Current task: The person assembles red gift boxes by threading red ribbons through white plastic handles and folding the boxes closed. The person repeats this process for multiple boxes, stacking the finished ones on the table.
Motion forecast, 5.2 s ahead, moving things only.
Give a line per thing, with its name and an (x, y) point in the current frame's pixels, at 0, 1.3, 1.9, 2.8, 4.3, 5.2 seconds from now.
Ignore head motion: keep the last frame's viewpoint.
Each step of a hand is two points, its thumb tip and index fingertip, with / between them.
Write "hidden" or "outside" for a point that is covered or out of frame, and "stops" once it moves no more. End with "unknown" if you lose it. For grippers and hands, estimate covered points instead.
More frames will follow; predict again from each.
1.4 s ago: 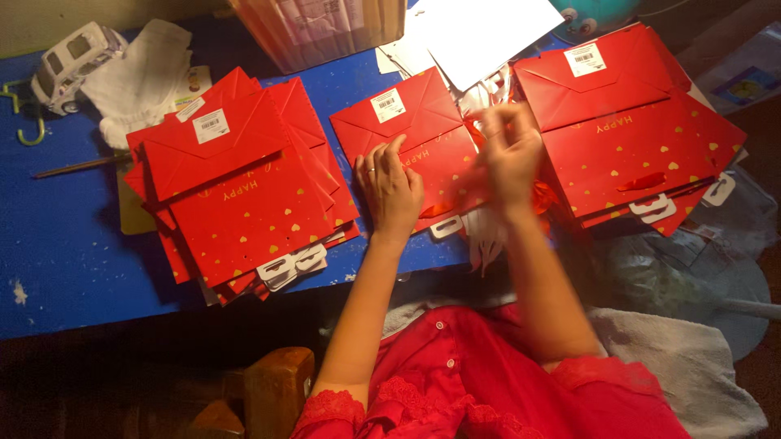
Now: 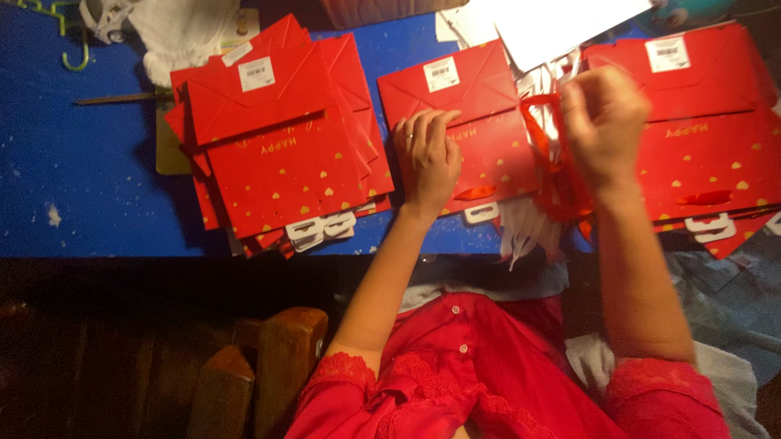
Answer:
red paper gift bag with gold hearts: (461, 128) (443, 98) (443, 109) stops
red satin ribbon: (544, 152) (480, 113) (471, 127) (455, 121) (426, 119) (436, 111)
left hand: (449, 138)/(454, 112) (483, 124)/(478, 114) (480, 122)/(477, 119) (461, 112)/(463, 112) (458, 110)/(458, 107) (475, 116)/(472, 120)
right hand: (573, 85)/(579, 92) (502, 121)/(497, 119) (488, 142)/(489, 136) (495, 131)/(494, 127) (502, 128)/(499, 128) (502, 133)/(501, 129)

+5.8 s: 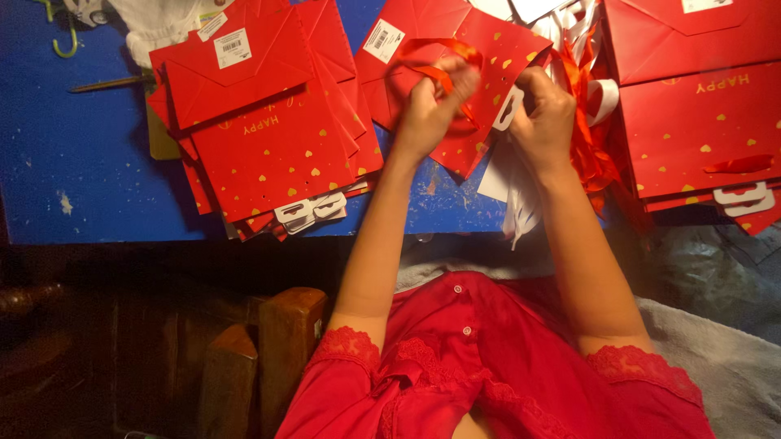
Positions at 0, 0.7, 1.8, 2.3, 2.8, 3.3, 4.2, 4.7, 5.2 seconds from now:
red paper gift bag with gold hearts: (449, 76) (443, 62) (445, 57) (448, 61) (449, 64) (471, 67) (454, 60) stops
red satin ribbon: (433, 63) (451, 58) (448, 59) (451, 58) (419, 89) (455, 92) (430, 89) (423, 92) (437, 91)
left hand: (471, 80)/(470, 69) (475, 94)/(471, 92) (482, 115)/(482, 112) (492, 110)/(490, 107) (449, 70)/(418, 62) (467, 72)/(471, 98) (500, 95)/(491, 92) (494, 90)/(483, 92) (494, 91)/(482, 95)
right hand: (507, 89)/(511, 79) (482, 130)/(496, 81) (482, 132)/(479, 90) (500, 106)/(495, 87) (496, 103)/(493, 78) (569, 73)/(564, 70) (532, 88)/(534, 87) (498, 102)/(505, 88) (533, 80)/(538, 68)

